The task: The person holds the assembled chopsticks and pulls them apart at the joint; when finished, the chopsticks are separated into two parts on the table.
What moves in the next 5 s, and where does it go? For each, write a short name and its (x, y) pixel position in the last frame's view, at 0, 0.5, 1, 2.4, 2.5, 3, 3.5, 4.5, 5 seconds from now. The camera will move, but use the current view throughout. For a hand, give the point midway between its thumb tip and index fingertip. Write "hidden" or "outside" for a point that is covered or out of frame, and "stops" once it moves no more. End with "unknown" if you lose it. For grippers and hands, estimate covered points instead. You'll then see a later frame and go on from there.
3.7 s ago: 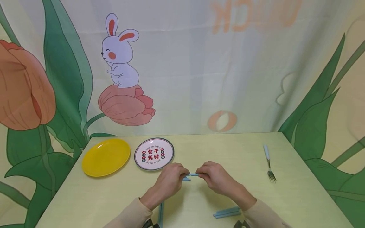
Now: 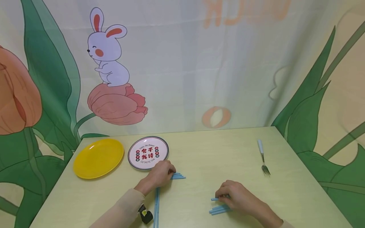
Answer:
left hand: (176, 168) (176, 169) (174, 170) (165, 186) (166, 188) (166, 196) (164, 202) (159, 203) (158, 201)

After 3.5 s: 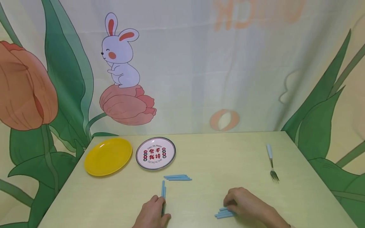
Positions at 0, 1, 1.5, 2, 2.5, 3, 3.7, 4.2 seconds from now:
light blue chopstick half: (162, 221) (159, 218) (157, 216) (157, 208) (162, 196) (168, 188) (178, 184) (181, 185)
light blue chopstick half: (164, 198) (166, 198) (166, 197) (173, 192) (182, 185) (190, 182) (200, 181) (200, 185)
left hand: (170, 203) (165, 203) (163, 202) (167, 195) (173, 186) (178, 181) (186, 178) (188, 180)
right hand: (221, 201) (222, 201) (222, 200) (219, 188) (213, 180) (206, 175) (198, 177) (197, 181)

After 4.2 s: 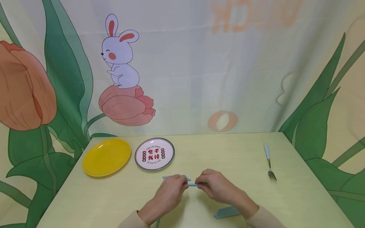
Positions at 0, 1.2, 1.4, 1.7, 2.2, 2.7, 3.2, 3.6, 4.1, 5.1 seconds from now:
light blue chopstick half: (180, 185) (148, 171) (143, 169) (150, 172) (153, 172) (159, 172) (165, 171) (168, 169) (171, 170) (171, 173)
light blue chopstick half: (200, 185) (220, 175) (224, 174) (222, 178) (223, 179) (224, 181) (225, 184) (225, 187) (226, 192) (226, 197)

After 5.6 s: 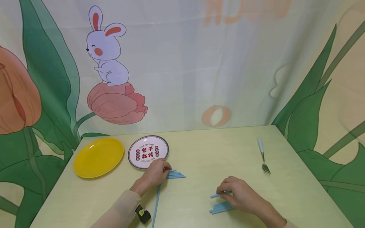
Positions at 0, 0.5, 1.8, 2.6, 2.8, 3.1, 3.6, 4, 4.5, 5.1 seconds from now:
light blue chopstick half: (155, 215) (155, 215) (155, 215) (155, 215) (155, 215) (155, 215) (155, 215) (154, 217) (152, 217) (149, 202)
light blue chopstick half: (158, 193) (158, 193) (158, 193) (158, 193) (158, 193) (158, 193) (158, 193) (158, 192) (159, 193) (165, 182)
left hand: (172, 166) (172, 167) (169, 170) (162, 186) (161, 191) (160, 196) (160, 202) (160, 203) (158, 203) (158, 190)
right hand: (216, 189) (216, 191) (216, 193) (216, 194) (216, 195) (216, 195) (216, 195) (216, 195) (216, 195) (211, 179)

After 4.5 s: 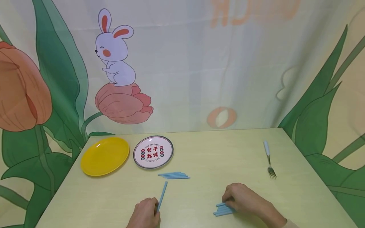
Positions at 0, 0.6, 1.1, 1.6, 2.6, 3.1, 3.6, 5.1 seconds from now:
light blue chopstick half: (156, 216) (153, 201) (157, 183) (165, 175) (177, 168) (180, 168) (156, 164) (165, 167)
light blue chopstick half: (163, 193) (169, 182) (177, 169) (187, 168) (197, 168) (200, 168) (225, 164) (224, 176)
left hand: (161, 203) (162, 190) (165, 174) (173, 168) (184, 164) (187, 163) (165, 159) (172, 163)
right hand: (220, 197) (215, 180) (206, 169) (200, 165) (191, 164) (192, 164) (216, 159) (213, 172)

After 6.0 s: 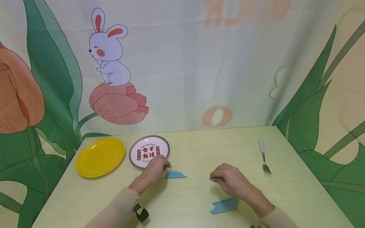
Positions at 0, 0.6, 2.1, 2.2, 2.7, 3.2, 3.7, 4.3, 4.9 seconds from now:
light blue chopstick half: (220, 179) (220, 183) (220, 186) (220, 186) (220, 189) (220, 192) (220, 194) stops
right hand: (209, 175) (209, 178) (209, 181) (209, 181) (210, 184) (210, 187) (210, 189) (210, 190) (210, 192)

